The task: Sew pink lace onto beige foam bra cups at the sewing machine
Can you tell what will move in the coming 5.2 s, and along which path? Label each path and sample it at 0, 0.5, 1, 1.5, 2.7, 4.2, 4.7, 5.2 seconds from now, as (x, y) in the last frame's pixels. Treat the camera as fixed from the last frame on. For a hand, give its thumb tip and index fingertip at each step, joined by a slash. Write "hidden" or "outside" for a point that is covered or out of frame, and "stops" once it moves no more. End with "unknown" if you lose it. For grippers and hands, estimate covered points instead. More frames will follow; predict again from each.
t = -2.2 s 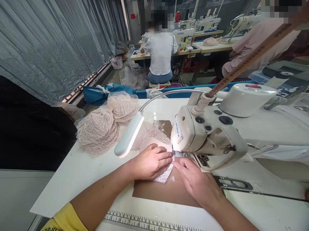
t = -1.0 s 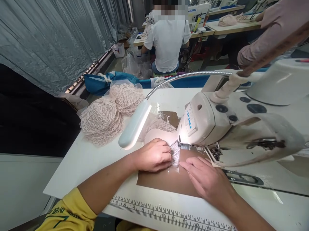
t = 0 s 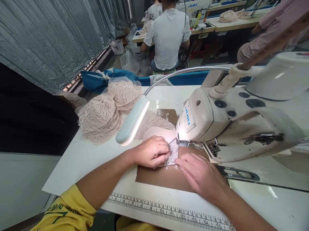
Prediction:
foam bra cup with pink lace: (161, 137) (161, 138) (160, 137) (160, 137) (160, 135) (157, 148) (158, 146) (156, 144)
left hand: (169, 156)/(166, 158) (169, 165)/(174, 163) (169, 166)/(175, 165) (171, 164)/(172, 162) (171, 156)/(178, 148) (172, 156)/(172, 152) (174, 157)/(177, 149) (174, 164)/(176, 151)
right hand: (184, 165)/(175, 162) (188, 172)/(176, 168) (188, 171)/(176, 169) (190, 169)/(178, 168) (191, 163)/(178, 157) (191, 159)/(178, 152) (191, 160)/(177, 153) (189, 158)/(177, 152)

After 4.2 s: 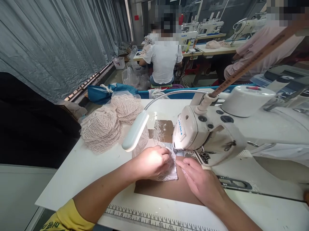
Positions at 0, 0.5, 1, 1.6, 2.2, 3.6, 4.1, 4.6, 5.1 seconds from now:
foam bra cup with pink lace: (155, 157) (156, 156) (155, 153) (161, 154) (161, 152) (156, 140) (148, 139) (164, 191) (161, 190)
black thread snips: hidden hidden hidden hidden hidden hidden (218, 182) (209, 179) (199, 176)
left hand: (169, 165)/(170, 162) (172, 166)/(174, 158) (172, 173)/(174, 160) (167, 158)/(160, 166) (171, 174)/(175, 164) (164, 154)/(169, 146) (157, 151)/(161, 152) (166, 182)/(172, 162) (166, 169)/(165, 162)
right hand: (188, 168)/(176, 161) (188, 169)/(174, 162) (185, 167)/(175, 162) (181, 165)/(174, 164) (183, 174)/(178, 176) (178, 166)/(174, 157) (219, 185)/(209, 171) unknown

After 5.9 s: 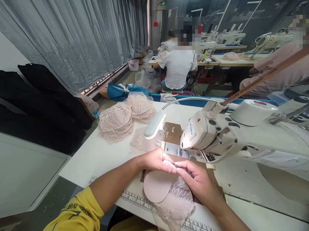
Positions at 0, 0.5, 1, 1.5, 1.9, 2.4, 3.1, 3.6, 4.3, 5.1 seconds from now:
foam bra cup with pink lace: (167, 191) (166, 194) (172, 197) (174, 205) (174, 207) (173, 207) (173, 208) (175, 194) (185, 211) (199, 212)
foam bra cup with pink lace: (143, 140) (143, 140) (143, 140) (143, 140) (143, 140) (143, 140) (143, 140) (157, 146) (155, 158) (156, 180)
black thread snips: (178, 167) (179, 169) (185, 170) (187, 172) (185, 169) (189, 176) (182, 176) (185, 162) (179, 194) (187, 170)
left hand: (177, 174)/(177, 173) (179, 177)/(173, 176) (163, 169)/(171, 163) (164, 173)/(164, 166) (177, 174)/(175, 174) (177, 175)/(177, 177) (179, 180)/(170, 183) (162, 157)/(163, 155) (161, 151)/(166, 140) (161, 167)/(163, 160)
right hand: (177, 167)/(173, 166) (176, 169)/(173, 169) (177, 170)/(178, 174) (178, 171)/(177, 175) (184, 170)/(178, 166) (185, 174)/(180, 167) (178, 177)/(171, 173) (186, 165)/(182, 161) (180, 194)/(184, 200) (177, 168)/(178, 175)

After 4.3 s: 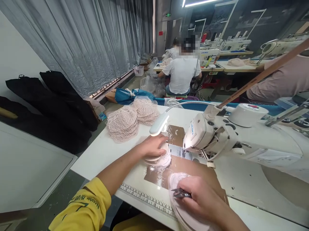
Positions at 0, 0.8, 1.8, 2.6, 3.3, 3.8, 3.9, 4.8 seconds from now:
foam bra cup with pink lace: (186, 204) (199, 205) (199, 205) (199, 205) (199, 205) (190, 206) (188, 207) (187, 203)
foam bra cup with pink lace: (158, 156) (159, 171) (162, 171) (166, 170) (158, 179) (144, 189) (138, 190) (144, 182)
black thread snips: (182, 193) (189, 170) (187, 164) (183, 167) (217, 179) (212, 189) (211, 191) (179, 160)
left hand: (164, 152)/(169, 142) (164, 165)/(166, 160) (178, 169)/(178, 168) (181, 171)/(178, 169) (167, 143)/(171, 157) (163, 159)/(165, 159) (159, 174)/(158, 167) (166, 166)/(166, 166)
right hand: (182, 193)/(186, 199) (180, 167)/(180, 174) (186, 164)/(180, 157) (182, 168)/(178, 167) (198, 174)/(198, 171) unknown

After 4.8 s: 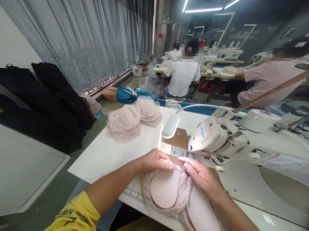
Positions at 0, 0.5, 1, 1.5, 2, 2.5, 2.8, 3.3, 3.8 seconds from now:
foam bra cup with pink lace: (202, 209) (202, 209) (202, 209) (202, 209) (202, 209) (202, 209) (202, 209) (191, 198) hidden
foam bra cup with pink lace: (165, 188) (161, 188) (162, 187) (160, 187) (150, 185) (149, 185) (147, 185) (150, 187) (143, 149)
black thread snips: (186, 162) (177, 167) (183, 163) (201, 184) (178, 162) (162, 164) (162, 164) (187, 170) (162, 139)
left hand: (175, 168)/(173, 168) (174, 170)/(170, 172) (173, 169)/(171, 170) (169, 177)/(168, 169) (162, 168)/(163, 167) (162, 167)/(164, 169) (162, 168)/(157, 172) (161, 178)/(161, 173) (125, 141)/(130, 140)
right hand: (184, 164)/(177, 160) (173, 167)/(169, 166) (177, 161)/(175, 162) (192, 182)/(197, 190) (176, 163)/(170, 159) (164, 165)/(159, 161) (164, 165)/(160, 164) (178, 171)/(179, 166) (158, 138)/(156, 141)

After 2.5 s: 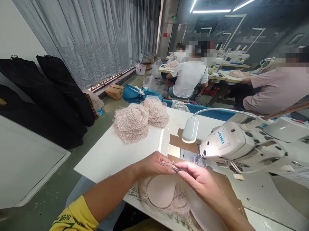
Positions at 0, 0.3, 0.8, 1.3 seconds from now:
foam bra cup with pink lace: (203, 213) (203, 213) (205, 206) hidden
foam bra cup with pink lace: (162, 191) (162, 191) (162, 192) (156, 151)
black thread snips: (176, 168) (176, 168) (199, 176) (176, 142)
left hand: (178, 173)/(178, 174) (179, 174)/(171, 177) (175, 183)/(173, 178) (137, 142)/(143, 141)
right hand: (179, 170)/(171, 165) (178, 170)/(173, 169) (190, 176)/(190, 171) (172, 141)/(168, 144)

